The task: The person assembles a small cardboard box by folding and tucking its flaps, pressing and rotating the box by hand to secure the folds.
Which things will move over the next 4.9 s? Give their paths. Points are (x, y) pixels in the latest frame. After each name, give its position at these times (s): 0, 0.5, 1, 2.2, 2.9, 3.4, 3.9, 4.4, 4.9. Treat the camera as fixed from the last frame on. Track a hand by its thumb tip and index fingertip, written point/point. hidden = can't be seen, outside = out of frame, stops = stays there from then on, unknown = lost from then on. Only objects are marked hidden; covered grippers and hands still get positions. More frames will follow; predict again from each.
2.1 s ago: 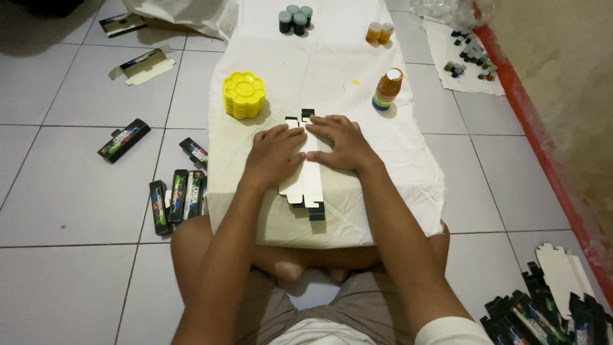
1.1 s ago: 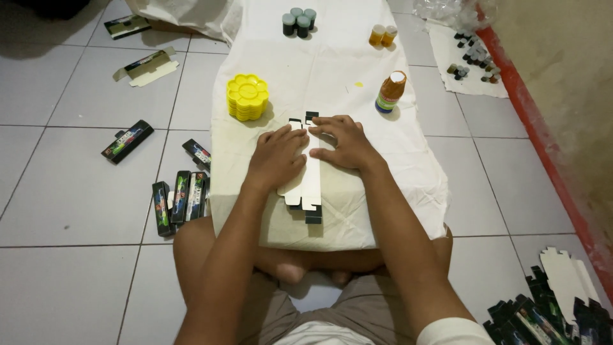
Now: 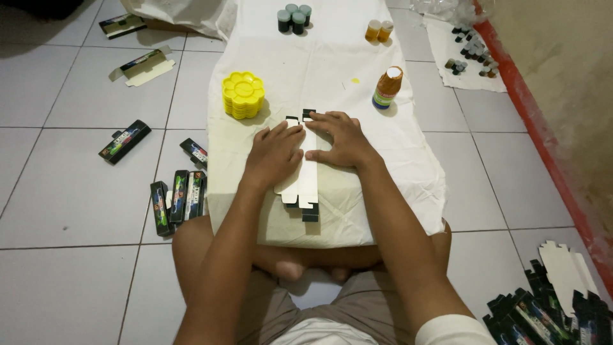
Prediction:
right hand: (302, 153)/(307, 124) (304, 152)/(306, 127) (305, 144)/(307, 123) stops

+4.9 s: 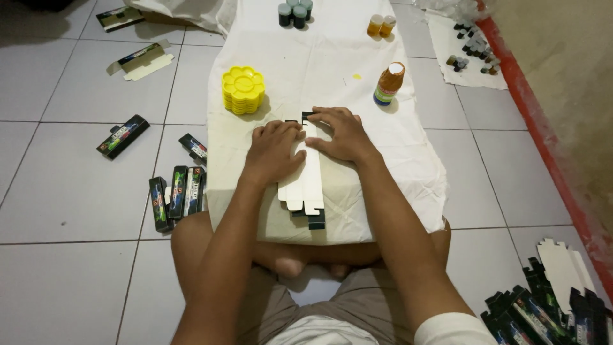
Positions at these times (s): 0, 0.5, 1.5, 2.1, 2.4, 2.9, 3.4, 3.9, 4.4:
left hand: (304, 152)/(301, 139) (303, 153)/(300, 143) (305, 154)/(301, 142) (303, 155)/(300, 140) (303, 155)/(299, 144) (302, 154)/(299, 145) (302, 154)/(301, 138) (303, 153)/(300, 126) (302, 148)/(301, 129)
right hand: (306, 139)/(308, 120) (305, 140)/(308, 121) (313, 131)/(311, 118) (316, 128)/(312, 118) (314, 130)/(312, 119) (316, 124)/(313, 114) (313, 128)/(310, 117) (314, 129)/(308, 120) (310, 134)/(313, 132)

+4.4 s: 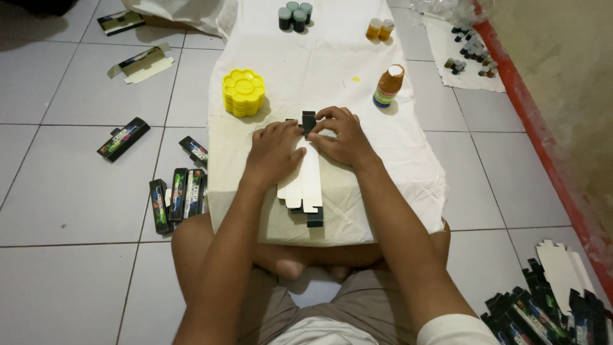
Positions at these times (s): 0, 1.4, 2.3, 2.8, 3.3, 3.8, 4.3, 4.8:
right hand: (310, 136)/(313, 134) (314, 130)/(318, 126) stops

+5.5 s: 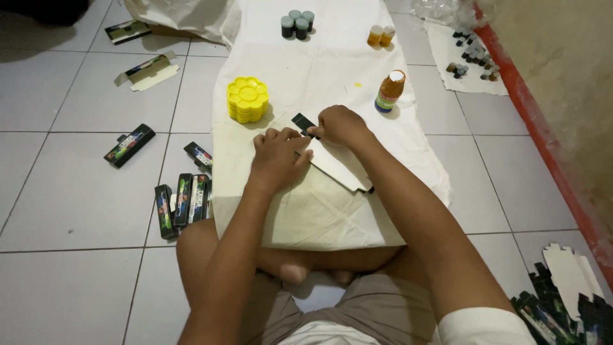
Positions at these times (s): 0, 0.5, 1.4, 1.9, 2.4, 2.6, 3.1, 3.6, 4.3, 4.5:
left hand: (309, 151)/(310, 143) (305, 150)/(302, 148) stops

